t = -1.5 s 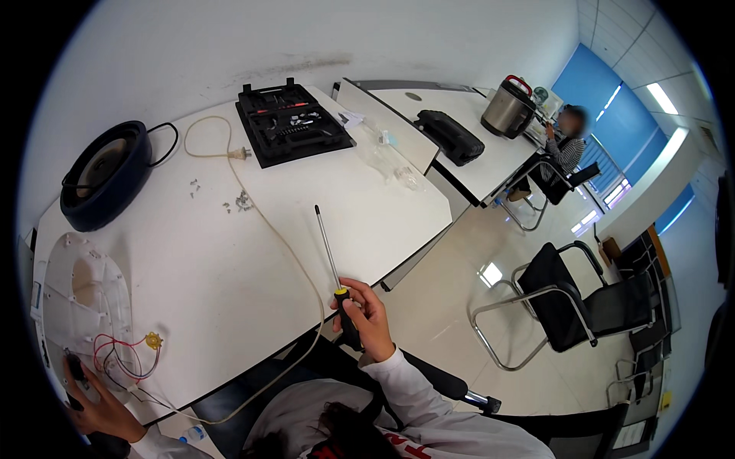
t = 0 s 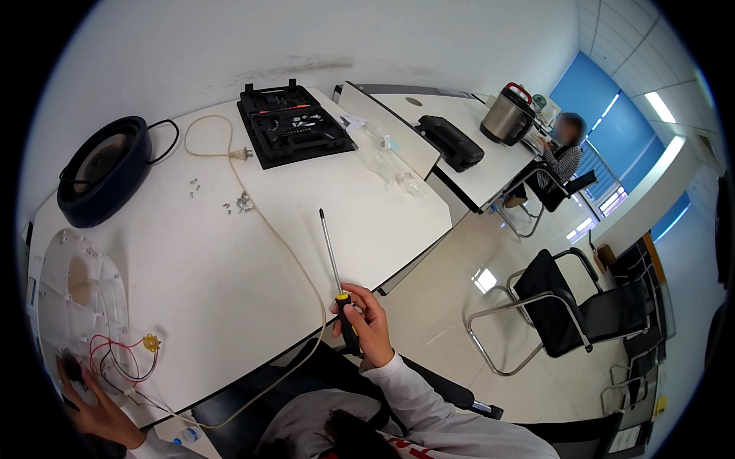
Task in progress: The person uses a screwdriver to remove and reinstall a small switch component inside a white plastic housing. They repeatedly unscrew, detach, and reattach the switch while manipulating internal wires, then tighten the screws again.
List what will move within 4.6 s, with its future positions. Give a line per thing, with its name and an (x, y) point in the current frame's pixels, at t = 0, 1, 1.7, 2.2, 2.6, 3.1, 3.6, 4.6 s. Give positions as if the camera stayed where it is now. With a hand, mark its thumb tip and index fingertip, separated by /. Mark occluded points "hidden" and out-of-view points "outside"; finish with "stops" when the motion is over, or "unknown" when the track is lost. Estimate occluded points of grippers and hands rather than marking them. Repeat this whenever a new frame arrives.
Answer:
black and yellow screwdriver: (342, 297) (341, 299) (350, 301) (198, 301) stops
white plastic fan housing with motor and wires: (83, 310) (86, 309) (69, 331) (74, 320) stops
gray plastic switch bracket with two arms: hidden hidden (109, 355) (109, 355) (109, 355) (112, 359) (102, 311) hidden
left hand: (74, 372)/(59, 361) (75, 369)/(59, 358) (86, 373)/(62, 360) (84, 355)/(64, 348) (87, 358)/(65, 350) (87, 361)/(65, 352) (89, 365)/(65, 356) (84, 363)/(76, 363)
right hand: (348, 306)/(342, 286) (345, 310)/(342, 287) (357, 301)/(357, 279) (209, 307)/(193, 288) (211, 311)/(196, 294) (106, 344)/(107, 329) (110, 283)/(106, 252) outside

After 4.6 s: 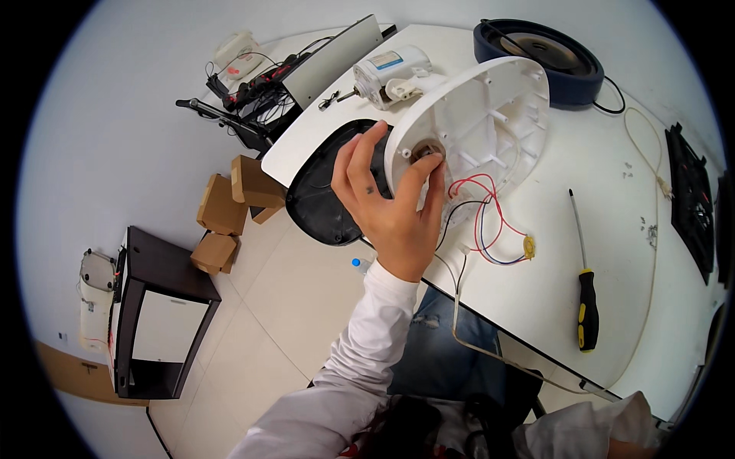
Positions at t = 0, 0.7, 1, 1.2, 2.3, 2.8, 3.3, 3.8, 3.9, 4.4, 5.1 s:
white plastic fan housing with motor and wires: (471, 134) (470, 134) (468, 139) (468, 139) (471, 142) (471, 143) (459, 145) (450, 141) stops
gray plastic switch bracket with two arms: hidden hidden hidden hidden hidden (538, 303) (489, 232) (473, 208) (473, 208) (474, 202) (470, 203)
left hand: (434, 169)/(433, 161) (435, 171)/(424, 168) (435, 188)/(414, 164) (421, 183)/(361, 148) (417, 210)/(408, 180) (416, 214)/(404, 180) (413, 202)/(406, 176) (414, 200)/(418, 185) (415, 201)/(417, 178) (417, 204)/(410, 168) (418, 199)/(405, 172)

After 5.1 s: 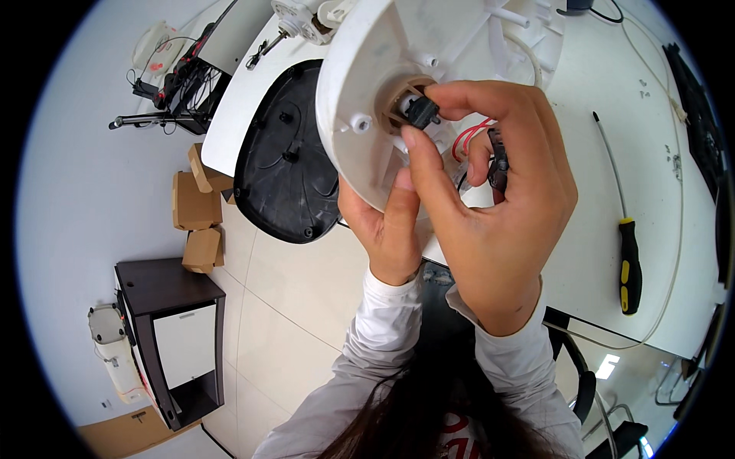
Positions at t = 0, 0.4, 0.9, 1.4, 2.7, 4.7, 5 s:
white plastic fan housing with motor and wires: (439, 67) (439, 74) (441, 72) (447, 68) (444, 70) (455, 72) (455, 72)
gray plastic switch bracket with two arms: (497, 166) (555, 188) (520, 208) (444, 139) (471, 194) (527, 234) (542, 231)
left hand: (405, 165)/(373, 122) (409, 167)/(351, 115) (418, 169)/(352, 111) (422, 168)/(355, 108) (416, 166)/(355, 108) outside outside
right hand: (429, 141)/(446, 98) (564, 170)/(538, 89) (547, 188)/(566, 99) (480, 118)/(494, 70) (516, 141)/(500, 109) (545, 256)/(556, 238) (556, 253)/(567, 236)

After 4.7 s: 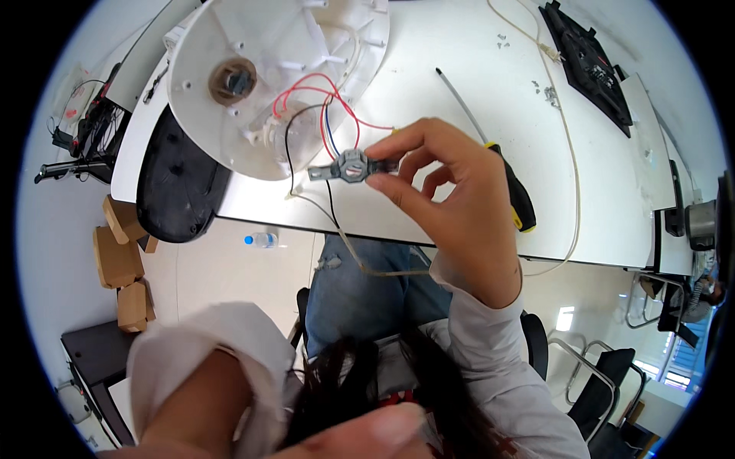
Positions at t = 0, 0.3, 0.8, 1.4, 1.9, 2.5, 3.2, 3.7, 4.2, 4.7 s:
white plastic fan housing with motor and wires: (281, 67) (281, 67) (281, 67) (281, 67) (281, 67) (281, 67) (286, 48) (282, 49) (280, 47) (276, 52)
gray plastic switch bracket with two arms: (353, 166) (368, 160) (387, 161) hidden hidden hidden (321, 134) (245, 97) (244, 93) (245, 88)
right hand: (381, 183)/(383, 161) (393, 177)/(396, 158) (410, 181)/(418, 157) (677, 302)/(691, 292) (658, 235)/(659, 222) (671, 208)/(664, 185) (379, 126)/(363, 107) (289, 73)/(275, 66) (285, 65)/(272, 60) (285, 57)/(275, 50)

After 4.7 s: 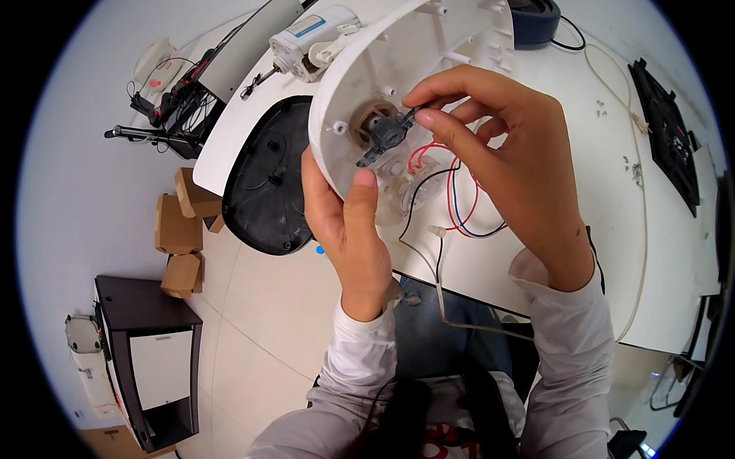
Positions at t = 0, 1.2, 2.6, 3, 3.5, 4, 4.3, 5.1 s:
gray plastic switch bracket with two arms: (387, 133) (386, 126) (388, 125) (390, 126) (392, 135) (410, 135) (415, 135) (391, 131)
left hand: (365, 171)/(336, 118) (391, 143)/(339, 116) (397, 144)/(344, 122) (382, 159)/(341, 125) (363, 162)/(339, 128) (367, 149)/(345, 125) (377, 143)/(349, 124) (356, 165)/(337, 125)
right hand: (433, 113)/(423, 102) (419, 108)/(413, 89) (410, 97)/(404, 91) (417, 101)/(414, 92) (422, 100)/(409, 97) (443, 96)/(426, 92) (444, 101)/(430, 96) (425, 101)/(416, 96)

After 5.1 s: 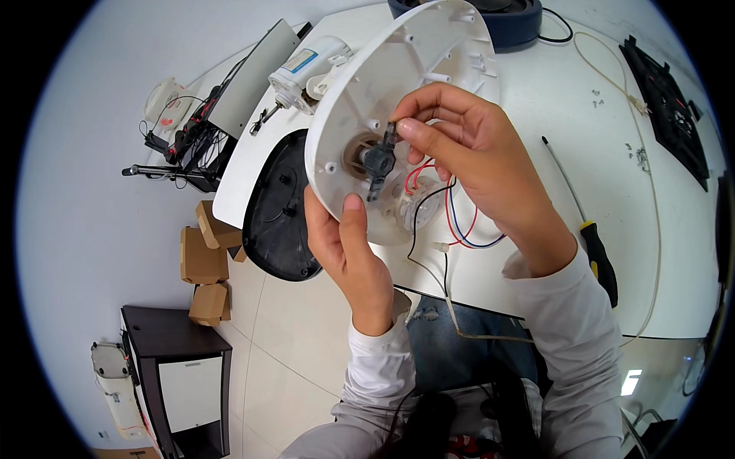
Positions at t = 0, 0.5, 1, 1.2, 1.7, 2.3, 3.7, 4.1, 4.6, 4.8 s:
white plastic fan housing with motor and wires: (399, 110) (400, 110) (398, 108) (401, 109) (404, 107) (404, 105) (392, 128) (389, 139) (397, 140) (405, 135)
gray plastic switch bracket with two arms: (381, 161) (379, 158) (373, 158) (374, 156) (373, 154) (359, 158) (329, 183) (328, 196) (340, 194) (350, 189)
left hand: (354, 195)/(335, 159) (386, 174)/(343, 152) (379, 169)/(343, 154) (382, 169)/(337, 148) (380, 168)/(334, 148) (370, 155)/(329, 135) (331, 175)/(288, 167) (326, 185)/(278, 180) (339, 187)/(293, 185) (348, 184)/(304, 179)
right hand: (408, 129)/(401, 124) (401, 126)/(399, 121) (393, 127)/(387, 122) (393, 126)/(385, 121) (388, 127)/(381, 125) (381, 135)/(376, 134) (577, 289)/(599, 244) (582, 281)/(597, 243) (581, 283)/(599, 240) (607, 282)/(619, 237)

